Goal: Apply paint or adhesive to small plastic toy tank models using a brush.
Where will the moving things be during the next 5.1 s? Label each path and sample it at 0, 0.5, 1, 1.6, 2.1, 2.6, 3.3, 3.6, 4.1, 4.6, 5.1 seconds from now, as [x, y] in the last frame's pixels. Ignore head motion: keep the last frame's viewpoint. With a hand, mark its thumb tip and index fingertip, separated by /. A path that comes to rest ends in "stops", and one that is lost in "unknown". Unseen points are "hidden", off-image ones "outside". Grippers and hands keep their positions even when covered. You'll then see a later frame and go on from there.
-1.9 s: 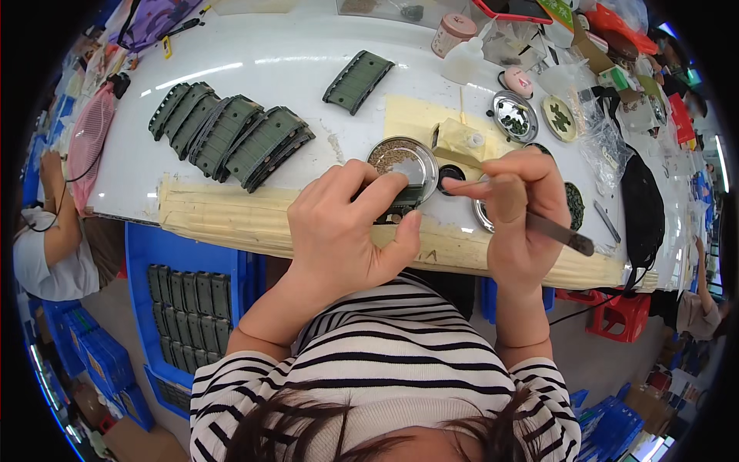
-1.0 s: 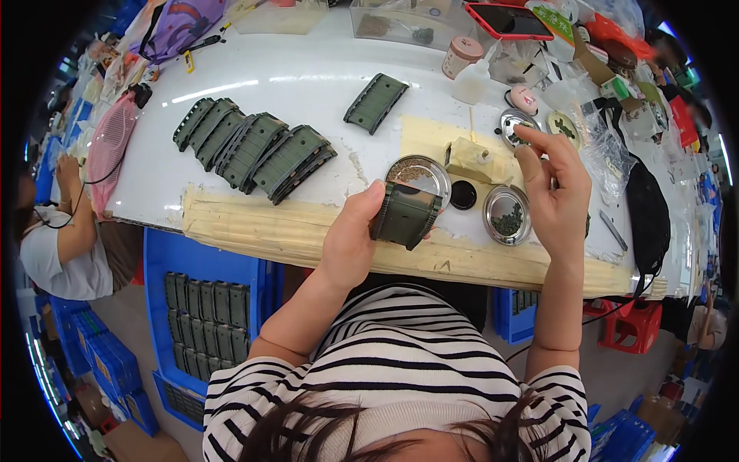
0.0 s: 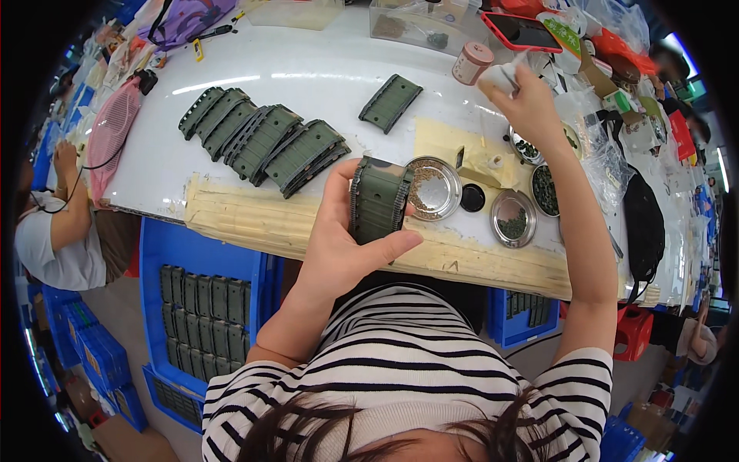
green toy tank hull: [379, 202] [305, 174] [279, 146] stops
green toy tank hull: [390, 103] [390, 103] [390, 103] [390, 103] [394, 102] [402, 94] [449, 230] [394, 221] [398, 211] [393, 212] [413, 221]
metal tweezers: [510, 80] [588, 218] [579, 209] [580, 208] [544, 108] [497, 84] [525, 295] [535, 271] [543, 244] [544, 231] [543, 226]
white plastic squeeze bottle: [499, 79] [569, 181] [566, 174] [566, 173] [522, 91] [493, 84] [492, 92] stops
left hand: [413, 236]/[378, 169] [334, 184]/[293, 135] [292, 154]/[268, 115] [295, 153]/[272, 126] [398, 127]/[375, 109] [393, 117]/[386, 60] [418, 273]/[418, 156] [379, 200]/[410, 170] [400, 205]/[409, 182] [402, 209]/[396, 176] [422, 222]/[429, 206]
right hand: [481, 87]/[498, 79] [575, 197]/[578, 165] [585, 191]/[573, 157] [587, 191]/[574, 157] [509, 107]/[518, 84] [477, 94]/[493, 71] [453, 276]/[498, 205] [524, 293]/[508, 210] [521, 231]/[522, 214] [515, 224]/[515, 220] [514, 220]/[513, 217]

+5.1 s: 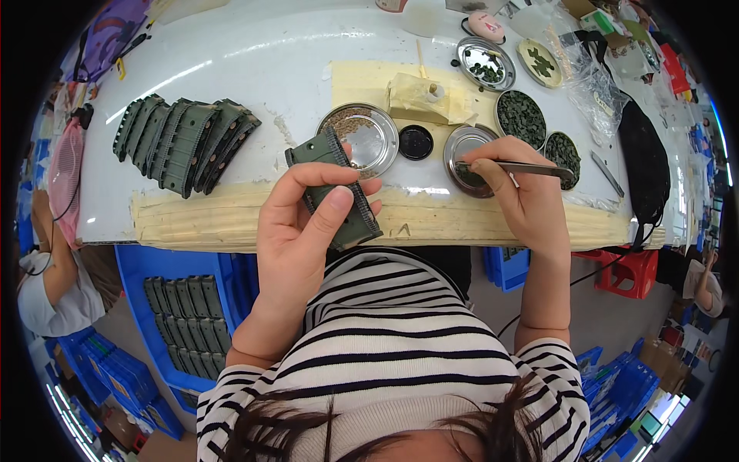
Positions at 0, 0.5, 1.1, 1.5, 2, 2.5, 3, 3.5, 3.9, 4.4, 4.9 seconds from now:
green toy tank hull: [333, 189] [364, 189] [371, 205] [370, 204] [371, 204] [368, 203] [327, 178] [308, 175] [325, 177] stops
metal tweezers: [517, 167] [496, 206] [448, 275] [443, 276] [443, 274] [508, 220] [491, 163] [515, 198] [481, 219] [476, 215] [471, 221]
left hand: [341, 190]/[351, 167] [377, 188]/[385, 205] [356, 171]/[378, 192] [356, 172]/[376, 192] [362, 178]/[378, 196] [356, 178]/[379, 148] [323, 180]/[332, 127] [290, 163]/[299, 126] [315, 161]/[323, 134] [319, 163]/[320, 136] [316, 165]/[327, 139]
right hand: [476, 164]/[476, 159] [416, 216]/[414, 197] [393, 280]/[389, 227] [386, 278]/[386, 227] [391, 279]/[385, 231] [453, 207]/[445, 188] [444, 149]/[440, 145] [469, 180]/[456, 170] [420, 215]/[405, 196] [417, 206]/[402, 191] [407, 216]/[395, 196]

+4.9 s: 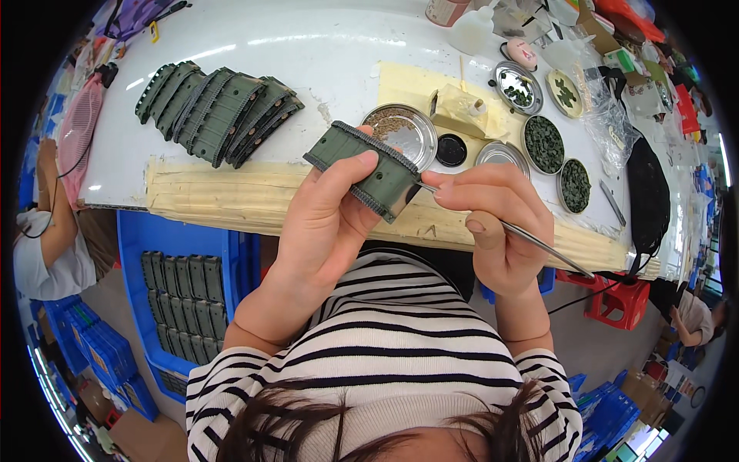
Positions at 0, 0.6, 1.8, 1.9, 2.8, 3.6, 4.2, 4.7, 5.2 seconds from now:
green toy tank hull: [363, 171] [365, 175] [371, 176] [372, 176] [385, 172] [384, 173] [386, 174] [326, 160] [321, 153]
metal tweezers: [507, 225] [501, 243] [502, 263] [503, 263] [505, 268] [505, 262] [508, 260] [530, 200] [463, 168]
left hand: [361, 155]/[370, 133] [363, 159]/[370, 135] [363, 163]/[376, 135] [362, 160]/[378, 134] [370, 155]/[397, 126] [374, 157]/[399, 132] [380, 159]/[398, 133] [317, 150]/[338, 111] [325, 153]/[309, 104]
right hand: [449, 215]/[442, 194] [440, 223]/[441, 203] [460, 247]/[443, 222] [463, 252]/[446, 223] [446, 266]/[456, 225] [448, 259]/[448, 225] [449, 259]/[450, 226] [486, 185]/[477, 169] [422, 169]/[424, 161]

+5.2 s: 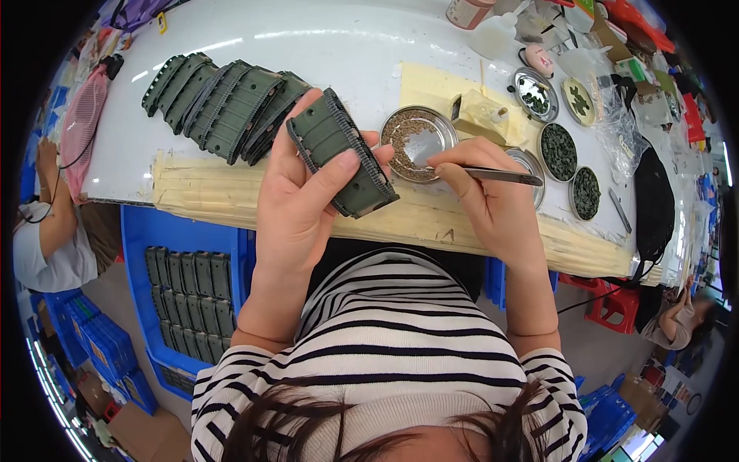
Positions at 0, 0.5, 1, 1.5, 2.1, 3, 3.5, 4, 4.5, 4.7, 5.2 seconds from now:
green toy tank hull: [342, 154] [360, 163] [418, 202] [419, 204] [422, 197] [362, 161] [379, 159] [382, 159] [383, 159] [387, 160] [404, 155]
metal tweezers: [483, 173] [515, 179] [521, 196] [514, 216] [533, 212] [532, 192] [520, 241] [515, 236] [510, 243] [508, 254] [536, 269]
left hand: [348, 154]/[329, 102] [351, 144]/[373, 147] [396, 148]/[414, 189] [397, 146]/[415, 190] [402, 157]/[429, 151] [354, 146]/[361, 109] [369, 145]/[385, 121] [372, 147]/[388, 121] [373, 147]/[390, 124] [374, 148]/[392, 122] [355, 123]/[404, 105]
right hand: [442, 173]/[444, 165] [463, 170]/[456, 162] [470, 190]/[458, 175] [446, 221]/[444, 183] [491, 193]/[473, 176] [501, 171]/[492, 167] [474, 228]/[457, 210] [469, 223]/[455, 206] [458, 224]/[447, 207] [452, 238]/[448, 214] [515, 307]/[492, 229]

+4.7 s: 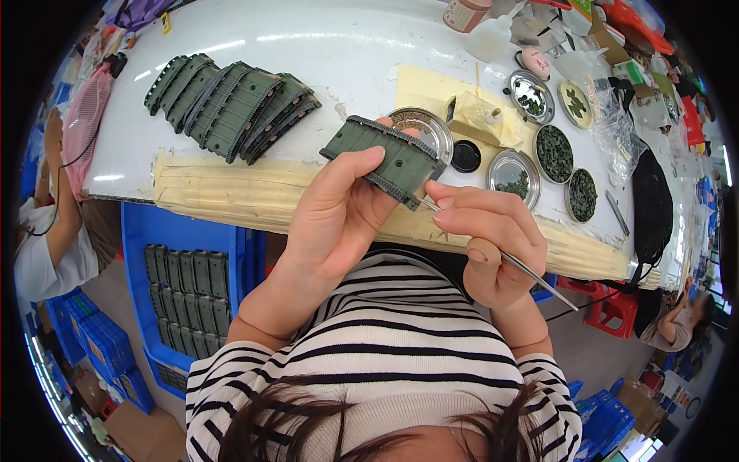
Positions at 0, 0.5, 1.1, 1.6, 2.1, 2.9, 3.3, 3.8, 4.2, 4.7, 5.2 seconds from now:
green toy tank hull: [382, 161] [399, 156] [394, 120] [392, 120] [389, 133] [398, 143] [399, 144] [404, 156] [442, 271] [426, 218] [414, 207]
metal tweezers: [501, 253] [528, 267] [537, 282] [527, 279] [526, 274] [512, 264] [509, 263] [519, 229] [522, 254] [566, 171] [561, 160]
left hand: [370, 148]/[388, 123] [351, 124]/[400, 107] [319, 90]/[404, 111] [322, 92]/[402, 115] [367, 121]/[370, 79] [377, 131]/[377, 82] [377, 131]/[376, 83] [364, 136]/[378, 93] [418, 284]/[445, 260] [428, 230]/[442, 175] [423, 214]/[424, 164]
right hand: [445, 236]/[440, 213] [507, 304]/[484, 227] [517, 321]/[496, 236] [492, 320]/[483, 235] [468, 285]/[480, 220] [455, 261]/[461, 213] [454, 257]/[461, 213] [440, 228]/[500, 196] [460, 318]/[508, 265] [561, 152]/[561, 148] [563, 149]/[568, 145]

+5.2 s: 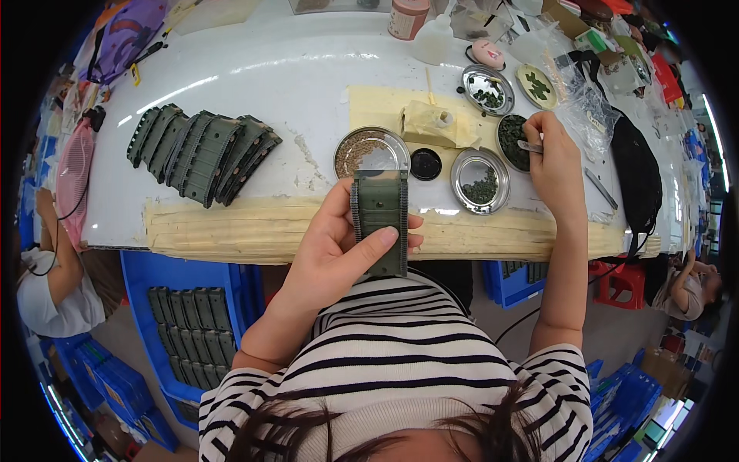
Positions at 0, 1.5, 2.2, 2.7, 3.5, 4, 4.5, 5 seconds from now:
green toy tank hull: [380, 223] [383, 209] [377, 212] [391, 211] [396, 216] [395, 215] [393, 215] [400, 225]
metal tweezers: [530, 147] [491, 252] [464, 278] [468, 237] [479, 258] [571, 191] [587, 187] [517, 258]
left hand: [388, 229]/[385, 180] [394, 211]/[405, 218] [390, 211]/[400, 219] [386, 226]/[347, 140] [395, 231]/[375, 152] [400, 221]/[385, 151] [398, 225]/[385, 154] [403, 240]/[399, 168]
right hand: [530, 135]/[534, 131] [425, 218]/[432, 204] [412, 228]/[413, 213] [436, 183]/[435, 167] [441, 210]/[441, 181] [553, 181]/[559, 177] [573, 170]/[575, 173] [442, 200]/[442, 184]

